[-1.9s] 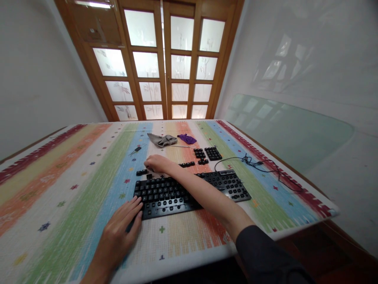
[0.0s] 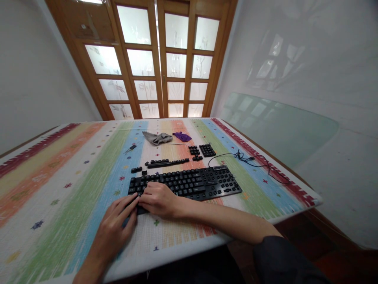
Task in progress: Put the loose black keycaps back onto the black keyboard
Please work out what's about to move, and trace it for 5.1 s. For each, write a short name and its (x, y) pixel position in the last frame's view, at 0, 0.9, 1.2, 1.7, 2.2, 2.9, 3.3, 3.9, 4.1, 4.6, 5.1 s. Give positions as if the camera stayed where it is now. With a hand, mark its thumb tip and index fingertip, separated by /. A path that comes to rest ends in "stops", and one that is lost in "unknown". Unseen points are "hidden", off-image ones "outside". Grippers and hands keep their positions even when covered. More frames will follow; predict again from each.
black keycap: (147, 163) (147, 163) (147, 163) (147, 163) (147, 163) (141, 161) (145, 196) (145, 202) (145, 201) (145, 200) hidden
left hand: (135, 211)/(141, 198) (136, 210)/(141, 197) (137, 210)/(142, 198) (137, 210)/(142, 199) (141, 213)/(145, 198) (139, 211)/(142, 195) (139, 209)/(142, 195) (142, 205)/(145, 193) stops
right hand: (137, 204)/(142, 203) (138, 204)/(140, 203) (139, 205)/(142, 204) (139, 207)/(142, 204) (150, 168)/(149, 166) (143, 164)/(142, 162) (146, 197)/(146, 197) (146, 202)/(148, 202) (146, 203)/(148, 203) (145, 202)/(148, 202) (144, 203)/(146, 201)

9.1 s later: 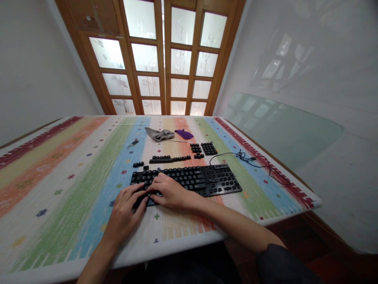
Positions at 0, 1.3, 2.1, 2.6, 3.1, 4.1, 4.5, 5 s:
left hand: (146, 199)/(148, 192) (145, 198)/(149, 191) (145, 198)/(149, 191) (145, 199)/(150, 191) (144, 200)/(150, 193) (148, 206)/(155, 192) stops
right hand: (151, 196)/(147, 194) (146, 199)/(150, 193) (146, 198)/(153, 194) (147, 198)/(153, 194) (149, 201)/(153, 202) (148, 166)/(146, 168) (145, 167)/(146, 166) (145, 162)/(146, 163)

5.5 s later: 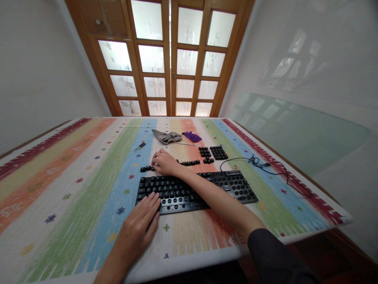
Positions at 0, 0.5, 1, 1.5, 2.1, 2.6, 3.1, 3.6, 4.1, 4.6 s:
black keycap: hidden hidden hidden hidden (161, 160) (160, 161) (159, 160) (164, 198) (165, 205) (164, 205)
left hand: (157, 215)/(163, 200) (157, 215)/(164, 200) (157, 215)/(164, 200) (157, 215)/(164, 200) (156, 216)/(164, 201) (156, 216)/(163, 202) (157, 216)/(163, 199) (158, 214)/(160, 194) (160, 209)/(163, 198) (160, 205)/(163, 198)
right hand: (153, 165)/(152, 166) (156, 167)/(154, 168) (155, 168)/(154, 168) (163, 159)/(161, 161) (162, 160)/(161, 159) (161, 160)/(160, 161) (162, 160)/(161, 159) (165, 198)/(166, 196) (164, 204)/(163, 203) (163, 203)/(162, 203)

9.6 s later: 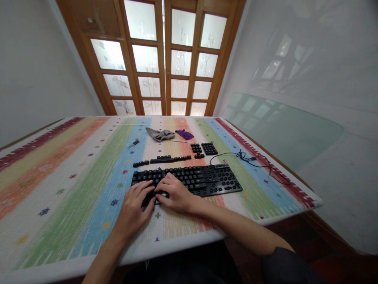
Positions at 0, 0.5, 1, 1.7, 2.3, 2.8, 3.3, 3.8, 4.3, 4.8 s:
black keycap: (158, 157) (158, 157) (158, 157) (158, 157) (158, 157) (158, 156) (157, 156) (160, 162) (165, 183) (160, 191)
right hand: (156, 195)/(155, 195) (156, 194)/(155, 194) (154, 193)/(155, 196) (157, 195)/(157, 196) (157, 186)/(157, 187) (159, 158)/(159, 159) (158, 157)/(157, 158) (161, 164)/(161, 164) (166, 185)/(165, 184) (160, 193)/(161, 195)

